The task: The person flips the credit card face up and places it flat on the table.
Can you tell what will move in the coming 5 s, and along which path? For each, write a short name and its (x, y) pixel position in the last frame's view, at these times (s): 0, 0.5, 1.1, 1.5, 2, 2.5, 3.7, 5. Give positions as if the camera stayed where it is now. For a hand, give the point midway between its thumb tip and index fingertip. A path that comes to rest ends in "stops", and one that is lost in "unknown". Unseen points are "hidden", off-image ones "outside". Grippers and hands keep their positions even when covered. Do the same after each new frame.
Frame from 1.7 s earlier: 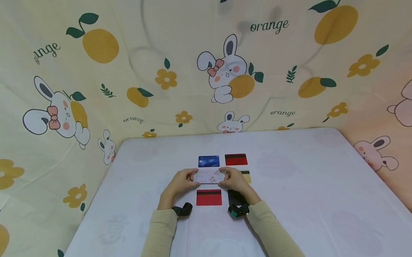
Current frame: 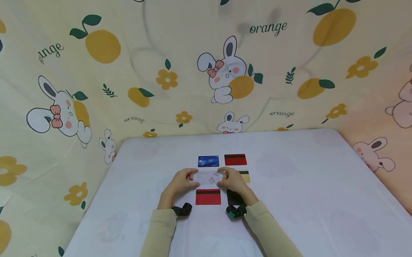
card with red circles and pinkish-red back: (208, 197) (208, 197) (208, 197) (208, 197) (208, 196) (209, 196) (208, 191) (210, 188)
left hand: (203, 178) (203, 182) (202, 193) (203, 196) (203, 197) (204, 196) (205, 191) (207, 188)
right hand: (221, 177) (221, 185) (222, 196) (221, 197) (222, 197) (222, 197) (221, 194) (223, 189)

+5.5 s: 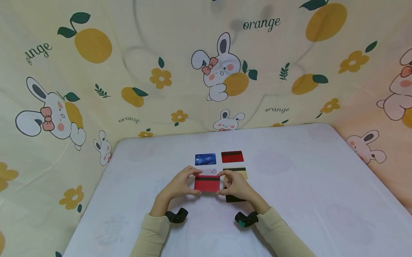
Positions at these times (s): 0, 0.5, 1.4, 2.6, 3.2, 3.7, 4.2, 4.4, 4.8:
left hand: (206, 182) (211, 183) (214, 184) (215, 181) (217, 180) (215, 177) (212, 176) stops
right hand: (220, 185) (219, 185) (216, 184) (212, 186) stops

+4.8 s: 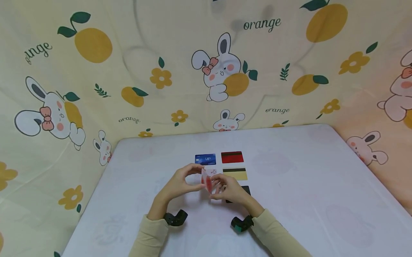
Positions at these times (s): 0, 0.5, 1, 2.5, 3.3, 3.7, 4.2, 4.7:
card with red circles and pinkish-red back: (207, 180) (206, 181) (206, 182) (206, 183) (205, 185) (205, 188) (206, 191) (205, 192)
left hand: (209, 177) (205, 178) (203, 179) (200, 184) (200, 187) (199, 189) (199, 193) (199, 194)

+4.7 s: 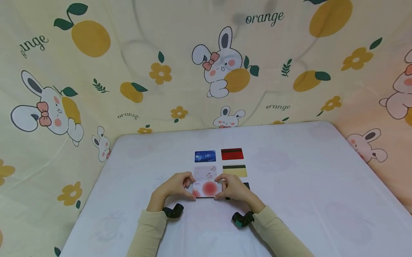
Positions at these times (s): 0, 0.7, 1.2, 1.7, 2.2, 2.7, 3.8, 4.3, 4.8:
left hand: (199, 191) (198, 192) (197, 192) (197, 192) (199, 190) (212, 173) (226, 154) stops
right hand: (217, 189) (218, 192) (218, 192) (218, 192) (220, 188) (232, 173) (246, 154) stops

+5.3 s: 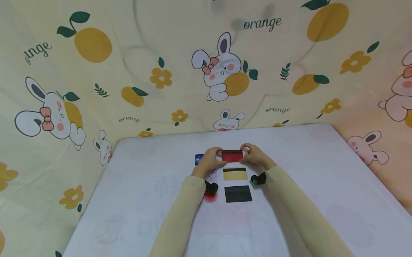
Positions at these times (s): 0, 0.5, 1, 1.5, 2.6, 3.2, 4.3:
left hand: (229, 156) (230, 156) (229, 155) (229, 155) (230, 155) (234, 154) (237, 152)

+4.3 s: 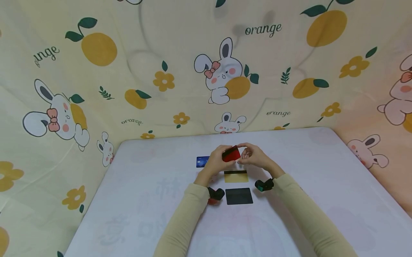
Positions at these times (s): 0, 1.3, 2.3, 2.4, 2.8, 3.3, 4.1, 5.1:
right hand: (241, 154) (235, 160) (235, 162) (235, 162) (236, 162) (239, 160) (243, 159) (247, 156)

